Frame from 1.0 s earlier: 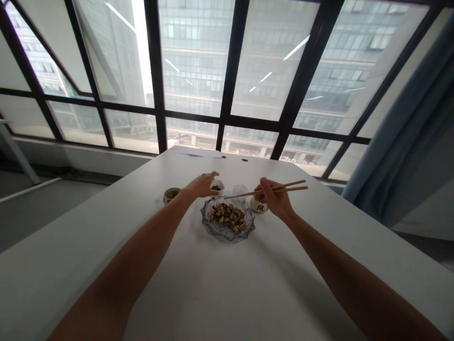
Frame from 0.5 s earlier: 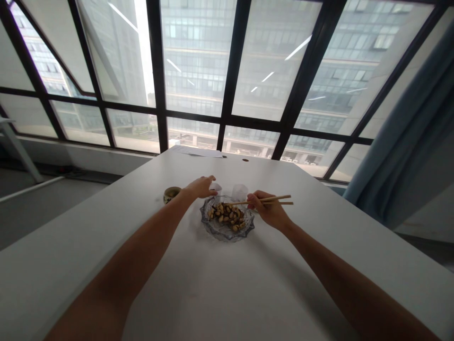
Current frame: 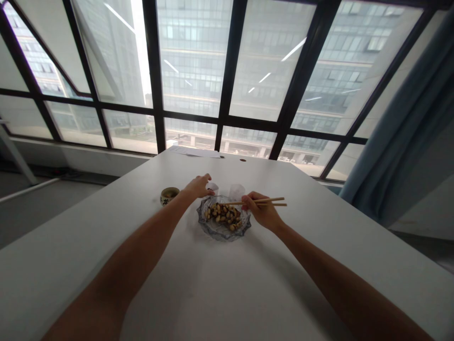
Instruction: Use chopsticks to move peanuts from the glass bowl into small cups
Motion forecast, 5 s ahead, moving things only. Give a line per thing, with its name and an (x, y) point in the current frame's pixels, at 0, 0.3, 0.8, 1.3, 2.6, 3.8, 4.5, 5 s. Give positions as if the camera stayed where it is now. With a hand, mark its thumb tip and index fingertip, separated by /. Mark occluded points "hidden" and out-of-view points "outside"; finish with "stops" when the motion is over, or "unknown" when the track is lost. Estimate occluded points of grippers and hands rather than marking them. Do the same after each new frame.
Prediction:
right hand: (242, 195)/(245, 207) (249, 191)/(248, 202) (241, 199)/(244, 209) (243, 197)/(246, 210) (251, 191)/(250, 202) (248, 188)/(250, 205) (251, 190)/(253, 210) (246, 196)/(251, 211)

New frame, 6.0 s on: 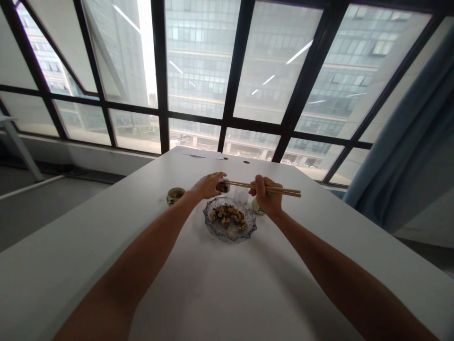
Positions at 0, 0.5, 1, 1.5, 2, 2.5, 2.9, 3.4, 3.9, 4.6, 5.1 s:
pair of wooden chopsticks: (264, 188) (270, 191) (273, 198) (277, 195) (275, 197) (268, 197) (265, 202) (268, 198) (266, 199) (266, 203) (272, 193)
left hand: (220, 193)/(227, 176) (220, 194)/(220, 178) (220, 195)/(218, 180) (220, 195)/(218, 181) (219, 195)/(218, 181) (219, 195)/(218, 181) (219, 195)/(221, 179) (220, 193)/(225, 177) (219, 194)/(216, 181) (184, 205)/(176, 187) (187, 209)/(185, 190)
right hand: (256, 175)/(251, 186) (256, 180)/(255, 198) (256, 189)/(256, 204) (262, 185)/(264, 203) (260, 187)/(261, 202) (253, 191)/(256, 204) (246, 199)/(252, 209) (251, 192)/(255, 205) (252, 192)/(255, 205) (250, 198)/(253, 210) (264, 183)/(258, 193)

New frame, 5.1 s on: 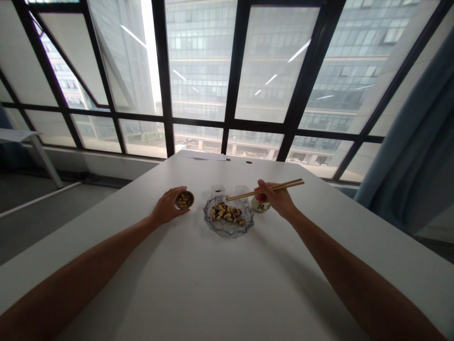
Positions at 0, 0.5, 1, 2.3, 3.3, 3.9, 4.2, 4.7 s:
pair of wooden chopsticks: (267, 189) (238, 195) (257, 196) (257, 222) (258, 222) (273, 204) (284, 199) (289, 198)
peanut: (227, 198) (193, 190) hidden hidden hidden hidden hidden hidden
left hand: (189, 208)/(186, 190) (192, 210)/(185, 191) (191, 208)/(185, 191) (189, 203)/(181, 190) (189, 203)/(181, 190) (201, 191)/(194, 180) (238, 194)/(231, 181) (243, 193)/(250, 175)
right hand: (258, 180)/(255, 190) (225, 187)/(225, 200) (248, 185)/(242, 200) (247, 214)/(244, 225) (247, 215)/(245, 223) (269, 193)/(261, 202) (277, 190)/(272, 199) (279, 190)/(277, 199)

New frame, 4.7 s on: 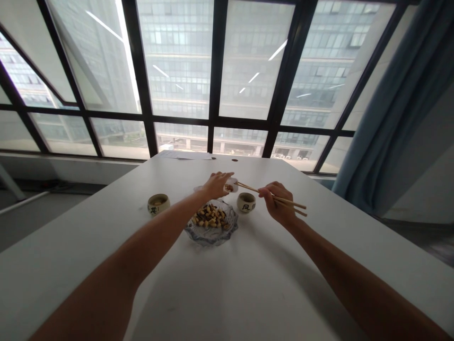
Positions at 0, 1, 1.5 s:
pair of wooden chopsticks: (272, 197) (245, 214) (247, 214)
small clear plastic cup: (231, 185) (223, 194) (223, 194)
left hand: (227, 193)/(233, 174) (204, 189)/(203, 184) (169, 202)/(163, 191)
right hand: (262, 189)/(260, 199) (230, 208)/(235, 222) (236, 205)/(235, 217)

